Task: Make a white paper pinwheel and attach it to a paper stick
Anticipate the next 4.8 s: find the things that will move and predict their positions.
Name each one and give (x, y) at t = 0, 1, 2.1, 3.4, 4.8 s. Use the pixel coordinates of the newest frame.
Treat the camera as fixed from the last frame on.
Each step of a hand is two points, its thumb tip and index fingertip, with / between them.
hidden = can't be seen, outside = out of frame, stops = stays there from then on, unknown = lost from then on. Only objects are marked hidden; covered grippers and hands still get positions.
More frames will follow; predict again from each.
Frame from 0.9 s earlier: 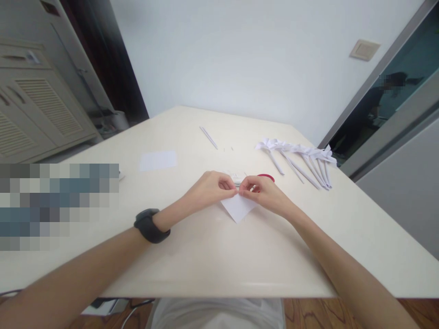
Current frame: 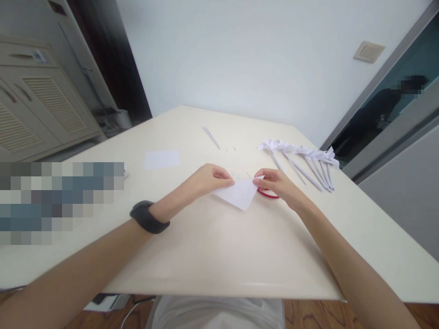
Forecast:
white paper folded into a triangle: (241, 193) (247, 200) (251, 196) (262, 185) (265, 181)
left hand: (235, 182)/(233, 185) (244, 190)/(241, 193) (242, 187)/(241, 190) (241, 184)/(240, 189) (241, 181)/(239, 186)
right hand: (255, 180)/(256, 184) (249, 181)/(253, 185) (253, 176)/(258, 181) (267, 168)/(271, 174) (272, 164)/(276, 170)

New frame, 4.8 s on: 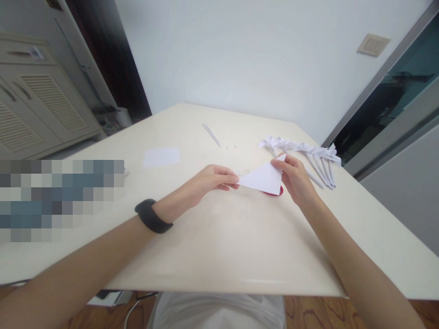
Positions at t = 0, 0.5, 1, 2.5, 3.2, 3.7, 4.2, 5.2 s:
white paper folded into a triangle: (266, 178) (252, 193) (240, 203) (249, 194) (243, 200) (246, 195) (269, 175) (249, 191)
right hand: (273, 161)/(277, 167) (254, 173)/(259, 178) (243, 183)/(247, 186) (253, 173)/(257, 178) (246, 179)/(248, 183) (251, 175)/(255, 180) (277, 158)/(279, 162) (255, 171)/(260, 178)

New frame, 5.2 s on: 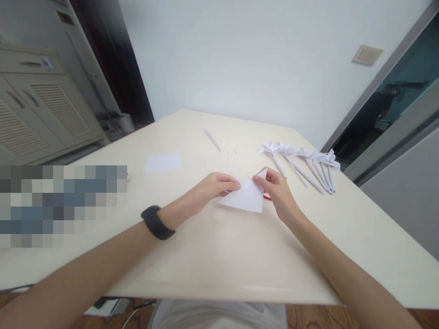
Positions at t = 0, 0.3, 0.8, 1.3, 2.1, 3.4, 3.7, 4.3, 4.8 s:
white paper folded into a triangle: (249, 196) (241, 202) (238, 204) (241, 204) (239, 202) (243, 190) (244, 188) stops
left hand: (243, 185)/(242, 190) (242, 186)/(241, 191) (242, 187)/(242, 192) (245, 191)/(241, 193) (242, 189)/(240, 192) (239, 182)/(238, 182) (236, 182)/(237, 179) (237, 181)/(241, 179) (239, 183)/(237, 182)
right hand: (255, 177)/(259, 183) (247, 182)/(249, 187) (245, 188)/(244, 189) (244, 189)/(245, 190) (254, 182)/(255, 186) (254, 181)/(255, 187) stops

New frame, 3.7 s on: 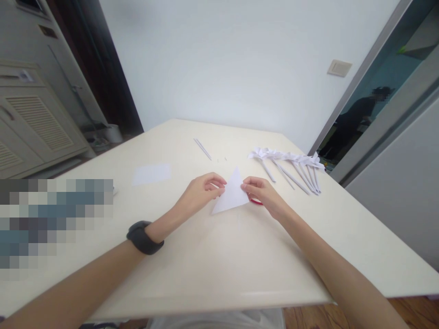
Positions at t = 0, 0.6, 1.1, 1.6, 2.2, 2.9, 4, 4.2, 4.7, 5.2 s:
white paper folded into a triangle: (233, 195) (235, 191) (233, 193) (232, 181) (230, 174) (232, 174) stops
left hand: (225, 190)/(226, 187) (225, 189)/(229, 187) (227, 190)/(226, 190) (227, 187)/(226, 187) (224, 181)/(224, 184) (224, 183)/(225, 185) (232, 194)/(230, 199) (232, 193)/(228, 197) stops
right hand: (243, 186)/(244, 191) (243, 184)/(246, 188) (242, 186)/(244, 190) (240, 188)/(240, 187) (243, 185)/(246, 188) (249, 181)/(251, 184) (236, 193)/(237, 200) (241, 187)/(245, 195) (252, 178)/(253, 184) (263, 171)/(263, 176)

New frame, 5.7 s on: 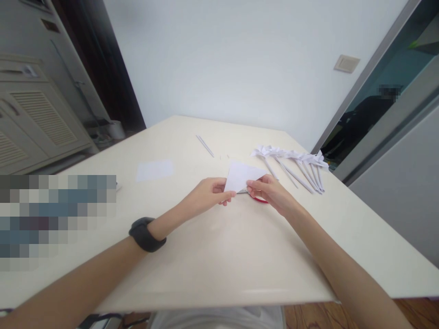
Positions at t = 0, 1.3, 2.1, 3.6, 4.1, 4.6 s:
white paper folded into a triangle: (242, 175) (237, 178) (226, 181) (233, 196) (232, 189) (225, 205)
left hand: (237, 193)/(235, 196) (234, 193)/(234, 192) (237, 196)/(234, 201) (235, 210)/(231, 219) (229, 178)/(229, 179) (232, 181)/(233, 178)
right hand: (248, 183)/(249, 193) (238, 206)/(233, 205) (239, 200)/(237, 198) (244, 186)/(242, 185) (241, 193)/(244, 194) (237, 209)/(242, 209)

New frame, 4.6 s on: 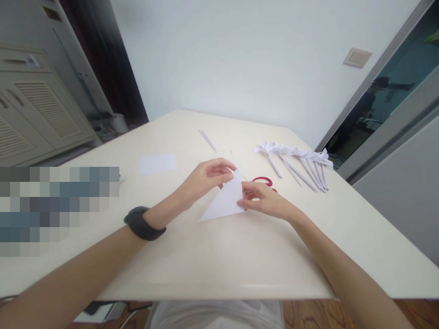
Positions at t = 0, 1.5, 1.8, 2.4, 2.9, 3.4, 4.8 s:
white paper folded into a triangle: (228, 200) (224, 210) (225, 207) (228, 205) (229, 209) (229, 205) (237, 207)
red-handled scissors: (255, 184) (252, 182) (253, 180) (244, 187) (242, 187) (244, 189) (246, 186)
left hand: (235, 176)/(236, 173) (236, 181)/(234, 184) (233, 176)/(232, 180) (232, 174)/(234, 179) (233, 177)/(233, 182) (234, 177)/(234, 182) (232, 175)/(234, 178)
right hand: (239, 204)/(244, 205) (258, 189)/(261, 187) (247, 187)/(253, 184) (239, 190)/(249, 200) (236, 192)/(247, 199) (243, 189)/(249, 191) (242, 193)/(249, 196)

